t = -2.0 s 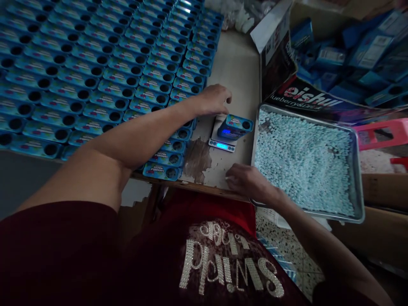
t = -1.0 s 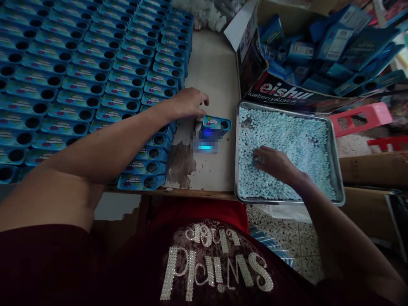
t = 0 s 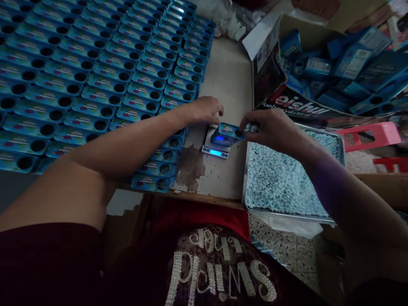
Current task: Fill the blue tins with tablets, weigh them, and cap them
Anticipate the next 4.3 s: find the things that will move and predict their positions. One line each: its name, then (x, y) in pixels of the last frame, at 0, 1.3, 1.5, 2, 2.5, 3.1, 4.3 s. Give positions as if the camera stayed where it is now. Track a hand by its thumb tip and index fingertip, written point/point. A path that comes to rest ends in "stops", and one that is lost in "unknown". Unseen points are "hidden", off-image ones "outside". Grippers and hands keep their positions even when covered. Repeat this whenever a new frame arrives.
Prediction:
left hand: (217, 122)/(222, 116) (216, 122)/(222, 115) (217, 124)/(221, 115) (216, 123)/(221, 115) (217, 122)/(221, 115) (240, 105)/(238, 102) (228, 127)/(236, 120)
right hand: (245, 134)/(240, 132) (237, 128)/(238, 124) (238, 126)/(236, 124) (239, 129)/(239, 128) (262, 127)/(262, 126) (262, 162)/(259, 155) (256, 141)/(256, 137)

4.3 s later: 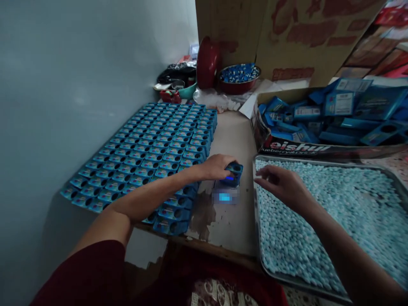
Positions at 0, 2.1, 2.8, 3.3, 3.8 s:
small digital scale: (226, 190) (225, 184) (224, 185) (226, 179) (223, 158)
left hand: (231, 173)/(237, 166) (98, 230)/(110, 202) (174, 257)/(181, 252) (217, 251)/(225, 238) (226, 237)/(229, 215)
right hand: (259, 183)/(259, 179) (221, 196)/(217, 192) (223, 204)/(219, 172) (225, 194)/(219, 166) (224, 173)/(216, 147)

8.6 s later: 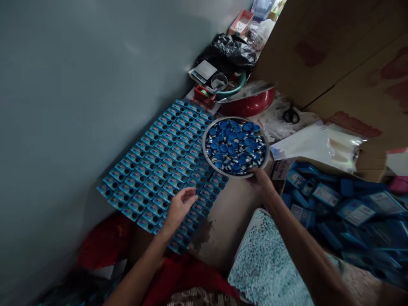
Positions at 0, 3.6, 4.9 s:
red bowl of blue caps: (236, 147) (221, 151) (221, 151)
handful of blue and silver caps: hidden (93, 223) (169, 230)
left hand: (196, 187)/(193, 185) (96, 206)/(95, 207) (178, 216)/(180, 217)
right hand: (247, 170)/(249, 164) (163, 192)/(166, 192) (173, 224)/(174, 226)

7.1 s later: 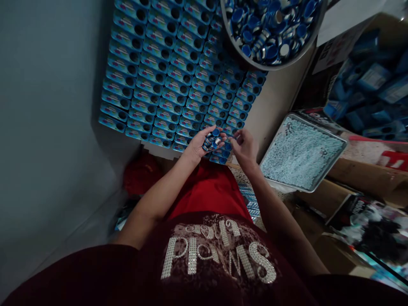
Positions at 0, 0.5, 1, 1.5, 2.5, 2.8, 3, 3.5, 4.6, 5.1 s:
handful of blue and silver caps: (212, 141) (216, 139) (214, 136) (218, 141) (217, 142) (223, 147) (222, 143) hidden (217, 133) (223, 138)
left hand: (214, 128)/(221, 130) (218, 125)/(226, 125) (216, 122)/(223, 125) (220, 128)/(229, 128) (221, 129)/(231, 130) (225, 133)/(238, 135) (224, 130)/(236, 132) unknown
right hand: (225, 140)/(226, 140) (234, 139)/(236, 135) (230, 139)/(236, 138) (226, 131)/(224, 130) (226, 132)/(223, 130) (243, 128)/(242, 127) (240, 126)/(242, 125) (233, 131)/(226, 130) (230, 119)/(231, 120) (234, 130)/(233, 121)

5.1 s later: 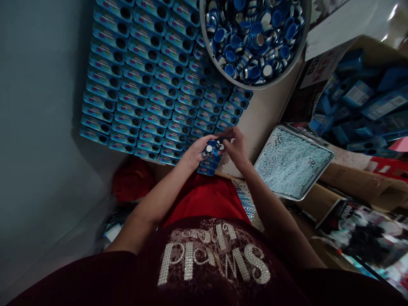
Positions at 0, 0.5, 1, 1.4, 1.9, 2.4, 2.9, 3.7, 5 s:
handful of blue and silver caps: (213, 149) (198, 136) (205, 139) (207, 142) (197, 136) (199, 140) (200, 139) (187, 132) (186, 136)
left hand: (219, 138)/(228, 133) (200, 122)/(210, 119) (203, 121)/(216, 120) (209, 127)/(218, 124) (198, 119)/(211, 117) (201, 123)/(211, 118) (201, 122)/(211, 114) (183, 120)/(187, 105) (180, 122)/(187, 112)
right hand: (224, 141)/(223, 132) (239, 120)/(240, 119) (227, 119)/(228, 119) (219, 124)/(216, 123) (218, 103)/(226, 105) (208, 135)/(206, 133) (221, 126)/(216, 123) (201, 126)/(205, 125) (200, 129)/(202, 130)

